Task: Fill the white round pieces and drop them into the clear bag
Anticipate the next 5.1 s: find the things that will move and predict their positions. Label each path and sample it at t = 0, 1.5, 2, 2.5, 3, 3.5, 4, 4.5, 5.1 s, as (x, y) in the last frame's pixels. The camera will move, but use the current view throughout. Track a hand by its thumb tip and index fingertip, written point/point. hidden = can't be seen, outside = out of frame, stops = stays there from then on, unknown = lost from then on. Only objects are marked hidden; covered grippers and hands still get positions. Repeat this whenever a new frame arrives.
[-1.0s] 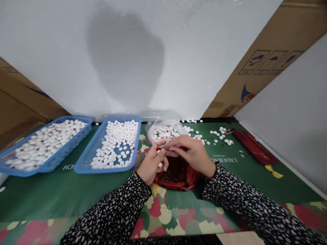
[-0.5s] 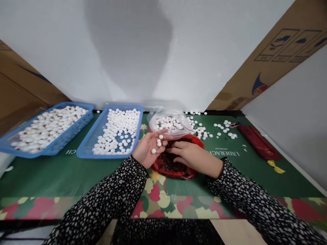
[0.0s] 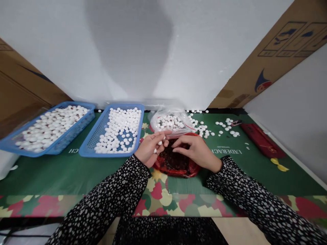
white round piece: (160, 143) (178, 129) hidden hidden hidden hidden hidden hidden hidden
left hand: (167, 135)/(172, 133) (169, 132)/(167, 141) (168, 134)/(166, 136) (169, 135)/(167, 134) (169, 136)/(167, 135) (170, 136)/(167, 135) (170, 136)/(168, 136) (171, 139)/(171, 138) (172, 138)/(170, 141)
right hand: (174, 148)/(173, 149) (176, 131)/(172, 124) (171, 153)/(169, 154) (173, 143)/(176, 146) (173, 142)/(176, 145) (173, 138)/(176, 142) (175, 138)/(175, 138) (173, 140)/(172, 141) (171, 141)/(167, 136)

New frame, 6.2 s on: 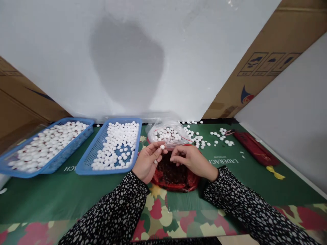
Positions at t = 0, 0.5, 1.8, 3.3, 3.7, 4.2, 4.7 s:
white round piece: (155, 161) hidden hidden hidden hidden (170, 146) (172, 149)
left hand: (166, 148)/(165, 144) (167, 150)/(165, 147) (169, 152)/(168, 150) (169, 149)/(169, 147) (163, 141)/(171, 128) (172, 146)/(169, 144) (173, 150)/(171, 148)
right hand: (170, 157)/(172, 161) (174, 151)/(176, 150) (172, 154)/(173, 155) (174, 152)/(174, 153) (179, 147)/(177, 146) (176, 152)/(176, 152) (176, 151)/(176, 153)

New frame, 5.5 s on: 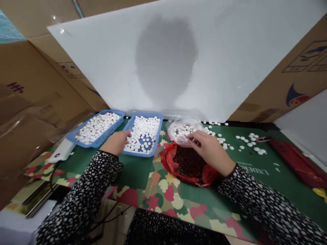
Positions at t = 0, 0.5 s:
left hand: (129, 143)/(132, 140) (140, 149)/(140, 142)
right hand: (190, 141)/(186, 139) (185, 162)/(182, 152)

